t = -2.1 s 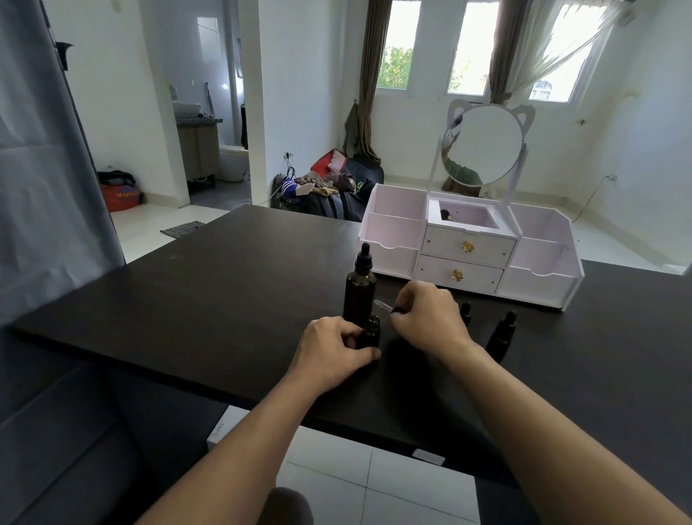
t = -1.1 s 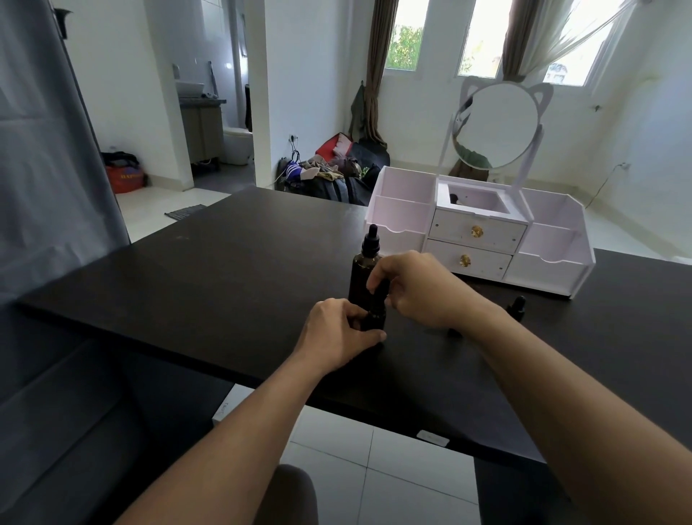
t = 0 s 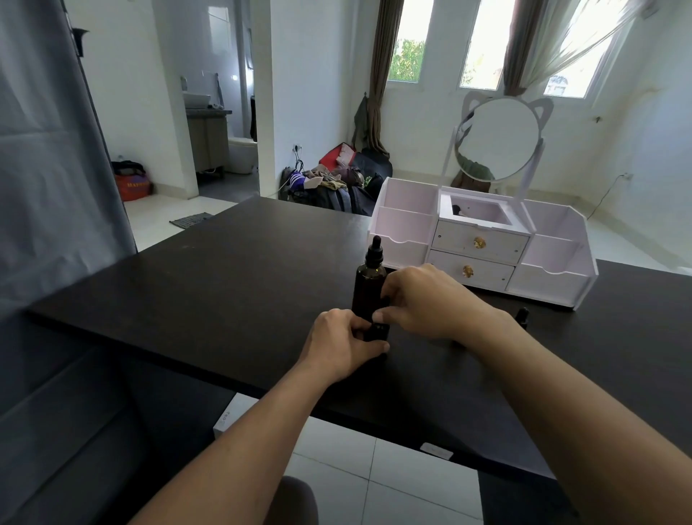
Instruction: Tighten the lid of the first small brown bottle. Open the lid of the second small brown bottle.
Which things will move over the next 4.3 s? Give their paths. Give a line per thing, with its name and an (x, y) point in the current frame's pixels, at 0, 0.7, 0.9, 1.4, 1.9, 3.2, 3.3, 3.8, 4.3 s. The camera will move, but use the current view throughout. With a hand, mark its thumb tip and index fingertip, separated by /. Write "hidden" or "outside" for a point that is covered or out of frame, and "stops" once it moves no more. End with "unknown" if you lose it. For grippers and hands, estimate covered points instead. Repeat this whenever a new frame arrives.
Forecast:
small brown glass bottle: (376, 332) (376, 332) (376, 333) (377, 333) (378, 333) (381, 331) (383, 332) (419, 327) (426, 312)
small black dropper cap: (382, 307) (381, 310) (383, 306) (383, 310) (383, 308) (386, 310) (388, 310) (425, 306) (430, 292)
left hand: (388, 339)/(368, 326) (389, 340)/(372, 328) (387, 340)/(372, 330) (389, 340)/(371, 326) (389, 343)/(372, 329) (390, 340)/(373, 322) (391, 341)/(374, 323) (426, 333)/(406, 331) (436, 317)/(407, 327)
right hand: (374, 310)/(381, 303) (384, 313)/(369, 294) (375, 313)/(376, 298) (385, 314)/(370, 299) (380, 315)/(373, 298) (421, 354)/(413, 318) (432, 366)/(420, 332) (464, 398)/(446, 358) (490, 391)/(481, 363)

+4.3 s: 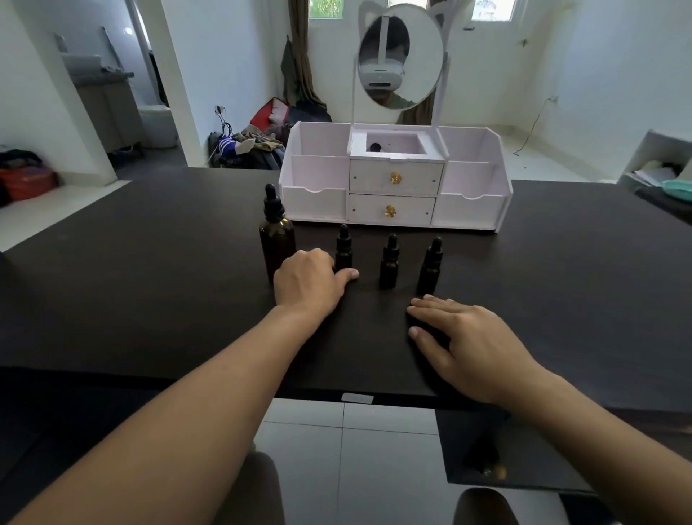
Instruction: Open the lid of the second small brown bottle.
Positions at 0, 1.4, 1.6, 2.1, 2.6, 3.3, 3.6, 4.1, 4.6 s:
small brown glass bottle: (388, 274) (348, 282) (321, 285) (287, 290) stops
small black dropper cap: (391, 248) (349, 260) (322, 264) (287, 267) (277, 264) stops
left hand: (358, 264)/(331, 280) (361, 285)/(347, 275) (334, 291)/(322, 279) (298, 295)/(290, 284) (306, 296)/(285, 289) stops
right hand: (410, 327)/(403, 302) (389, 323)/(379, 309) (364, 300)/(364, 304) (314, 265)/(302, 253) (274, 267)/(275, 248) (295, 270)/(270, 266) (262, 267)/(278, 256) stops

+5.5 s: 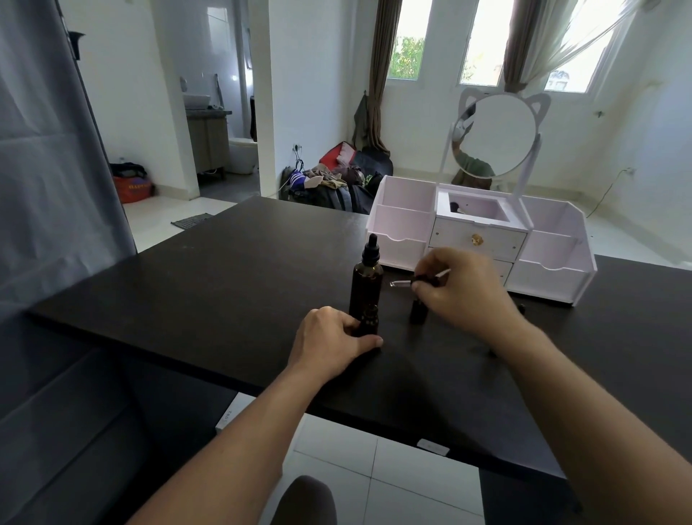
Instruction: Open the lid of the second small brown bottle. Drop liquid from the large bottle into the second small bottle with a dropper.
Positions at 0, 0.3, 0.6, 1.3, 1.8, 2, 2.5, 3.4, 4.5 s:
small black dropper cap: (424, 281) (408, 317) (397, 319) (398, 321) (393, 324) stops
large dropper with black cap and glass pipette: (371, 253) (371, 253) (371, 253) (371, 253) (371, 255) (370, 255) (372, 248) (375, 230) (385, 234)
right hand: (415, 284)/(413, 275) (398, 319)/(403, 310) (389, 321)/(395, 312) (390, 328)/(396, 317) (366, 232)/(372, 228) (365, 231)/(365, 236) (370, 230)/(365, 233) (372, 212)/(368, 215) (381, 211)/(375, 218)

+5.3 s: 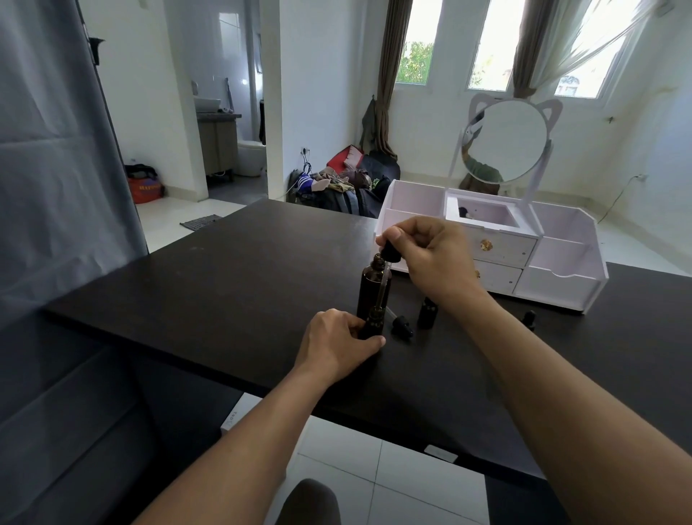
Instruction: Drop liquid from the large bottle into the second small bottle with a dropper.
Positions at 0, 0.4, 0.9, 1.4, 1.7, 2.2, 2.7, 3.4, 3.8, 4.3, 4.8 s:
large dropper with black cap and glass pipette: (391, 251) (411, 201) (386, 218) (383, 243) (383, 243) (380, 245) (380, 246) (405, 183) (393, 231) (387, 252) (386, 258)
right hand: (387, 230)/(380, 238) (413, 175)/(407, 180) (384, 198)/(378, 203) (384, 224)/(370, 231) (383, 224)/(372, 230) (377, 227)/(369, 231) (376, 226)/(370, 234) (407, 156)/(399, 166) (390, 206)/(386, 216) (382, 227)/(377, 238) (380, 236)/(376, 242)

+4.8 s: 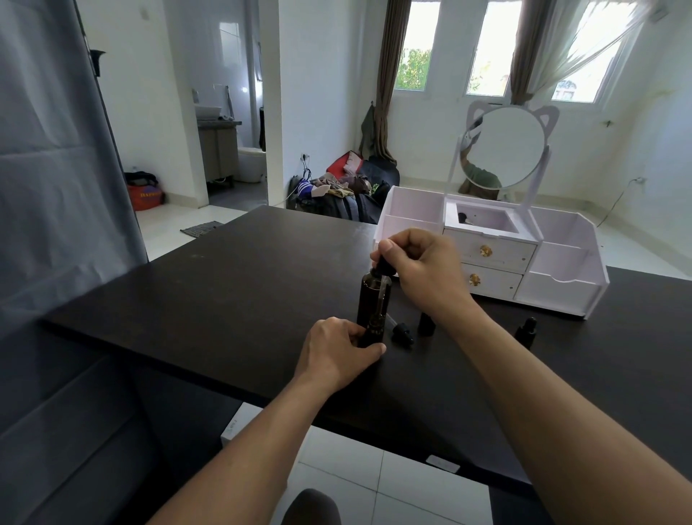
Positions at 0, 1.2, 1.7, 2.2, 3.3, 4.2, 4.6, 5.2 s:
large dropper with black cap and glass pipette: (386, 265) (397, 201) (388, 231) (386, 241) (385, 245) (394, 247) (391, 260) (391, 261)
right hand: (380, 243)/(376, 250) (394, 173)/(390, 182) (388, 211)/(375, 219) (389, 222)/(376, 226) (385, 225)/(374, 230) (390, 223)/(389, 230) (388, 237)/(381, 245) (389, 238)/(382, 244)

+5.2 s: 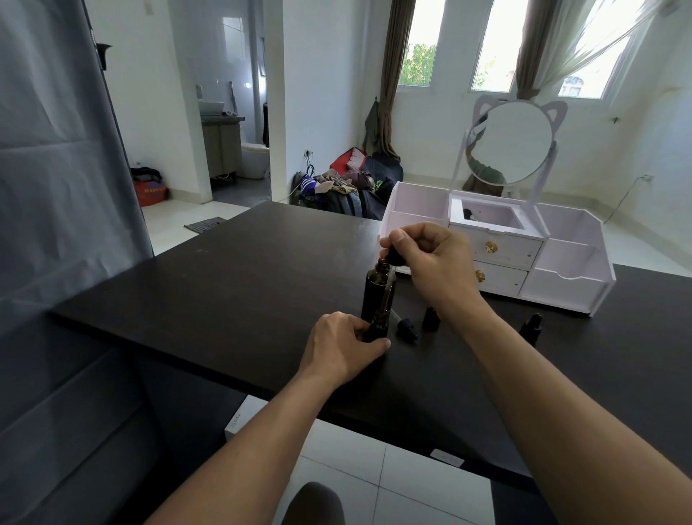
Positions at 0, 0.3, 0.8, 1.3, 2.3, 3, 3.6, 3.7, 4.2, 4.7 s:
large dropper with black cap and glass pipette: (396, 255) (415, 216) (404, 204) (396, 233) (391, 231) (400, 235) (396, 249) (397, 250) (398, 250) (415, 209)
right hand: (394, 232)/(387, 238) (420, 190)/(412, 195) (405, 180)/(396, 186) (402, 212)/(390, 219) (386, 207)/(385, 214) (392, 208)/(393, 216) (391, 224)/(387, 233) (391, 224)/(388, 234) (394, 226)/(389, 234) (416, 184)/(412, 189)

